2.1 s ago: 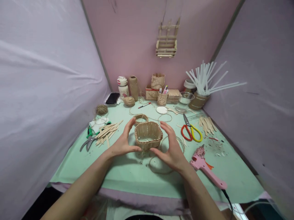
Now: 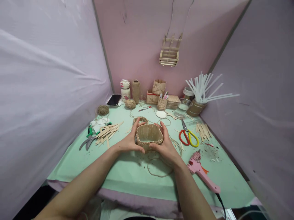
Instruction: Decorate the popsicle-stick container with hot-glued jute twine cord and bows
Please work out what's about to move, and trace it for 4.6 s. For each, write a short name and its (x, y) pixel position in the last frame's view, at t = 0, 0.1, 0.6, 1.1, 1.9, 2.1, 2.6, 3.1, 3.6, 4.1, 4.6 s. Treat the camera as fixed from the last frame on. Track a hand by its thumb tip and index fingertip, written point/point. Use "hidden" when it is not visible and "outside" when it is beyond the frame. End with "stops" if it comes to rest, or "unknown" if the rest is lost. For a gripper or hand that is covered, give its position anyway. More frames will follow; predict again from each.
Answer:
popsicle-stick container with twine trim: (149, 136) (149, 137) (147, 128) (145, 127) (147, 133) (149, 142) (152, 142) (152, 140) (149, 133) (145, 129) (140, 125)
left hand: (146, 153)/(140, 118) (147, 153)/(144, 121) (148, 137)/(139, 121) (144, 134)/(138, 121) (150, 143)/(144, 124) (153, 149)/(149, 128) (153, 153)/(148, 128) (151, 152)/(146, 126) (149, 145)/(142, 124) (147, 139)/(138, 121) (144, 134)/(132, 119)
right hand: (149, 144)/(161, 121) (150, 143)/(161, 122) (141, 137)/(144, 131) (141, 134)/(143, 134) (150, 132)/(145, 127) (149, 135)/(143, 132) (151, 131)/(146, 121) (152, 124)/(155, 127) (158, 121)/(160, 125) (157, 124)/(159, 129) (153, 118)/(155, 114)

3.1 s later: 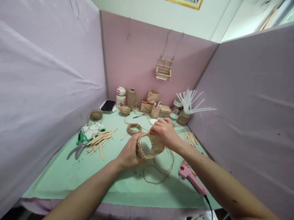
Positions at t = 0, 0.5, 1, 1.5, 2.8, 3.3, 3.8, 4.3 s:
popsicle-stick container with twine trim: (150, 146) (146, 139) (143, 136) (138, 132) (142, 129) (135, 130) (138, 138) (146, 135)
left hand: (148, 158)/(144, 133) (146, 151)/(139, 130) (144, 146)/(136, 128) (141, 140)/(130, 126) (136, 131)/(136, 127) (128, 126)/(137, 125) (132, 130)/(145, 132) (136, 135)/(136, 126)
right hand: (149, 131)/(152, 134) (154, 128)/(156, 132) (154, 131)/(155, 136) (150, 125)/(151, 122) (139, 139)/(153, 127) (149, 136)/(152, 128) (147, 142)/(143, 128) (145, 137)/(155, 126)

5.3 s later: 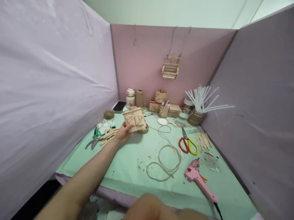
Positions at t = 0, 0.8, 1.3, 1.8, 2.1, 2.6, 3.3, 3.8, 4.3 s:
popsicle-stick container with twine trim: (135, 120) (132, 111) (128, 110) (125, 111) stops
loose length of jute twine: (166, 161) (166, 161) (166, 161) (166, 161) (166, 161) (163, 160) (158, 147) (152, 144) (153, 143)
pink hot glue gun: (198, 178) (198, 178) (198, 178) (198, 178) (198, 178) (198, 178) hidden hidden (197, 171)
left hand: (133, 123)/(132, 118) (134, 116)/(128, 108) (130, 116)/(123, 109) (128, 116)/(122, 108) (139, 131)/(142, 125) (141, 131)/(145, 128) (157, 146)/(160, 146) (138, 124)/(140, 125) (138, 125)/(140, 125)

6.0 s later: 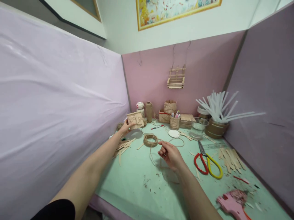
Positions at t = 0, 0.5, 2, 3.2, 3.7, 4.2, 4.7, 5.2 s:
left hand: (136, 123)/(131, 118) (135, 130)/(131, 122) (156, 143)/(156, 145) (158, 144)/(158, 144) (157, 145)/(156, 147) (157, 143)/(157, 146) (154, 140)/(156, 145) (153, 138)/(156, 143)
right hand: (161, 141)/(159, 143) (161, 141)/(160, 143) (161, 144)/(161, 144) (158, 144)/(158, 146) (158, 145)/(157, 148) (158, 144)/(159, 149) (162, 141)/(162, 141) (162, 145)/(160, 146)

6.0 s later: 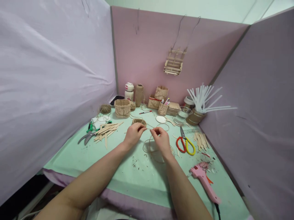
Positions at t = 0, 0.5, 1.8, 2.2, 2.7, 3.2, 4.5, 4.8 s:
left hand: (146, 127)/(146, 129) (149, 131)/(151, 130) (149, 132)/(149, 134) (149, 130)/(148, 132) (149, 131)/(149, 132) (151, 129)/(149, 131) (151, 130)/(149, 132) (148, 132)/(147, 134)

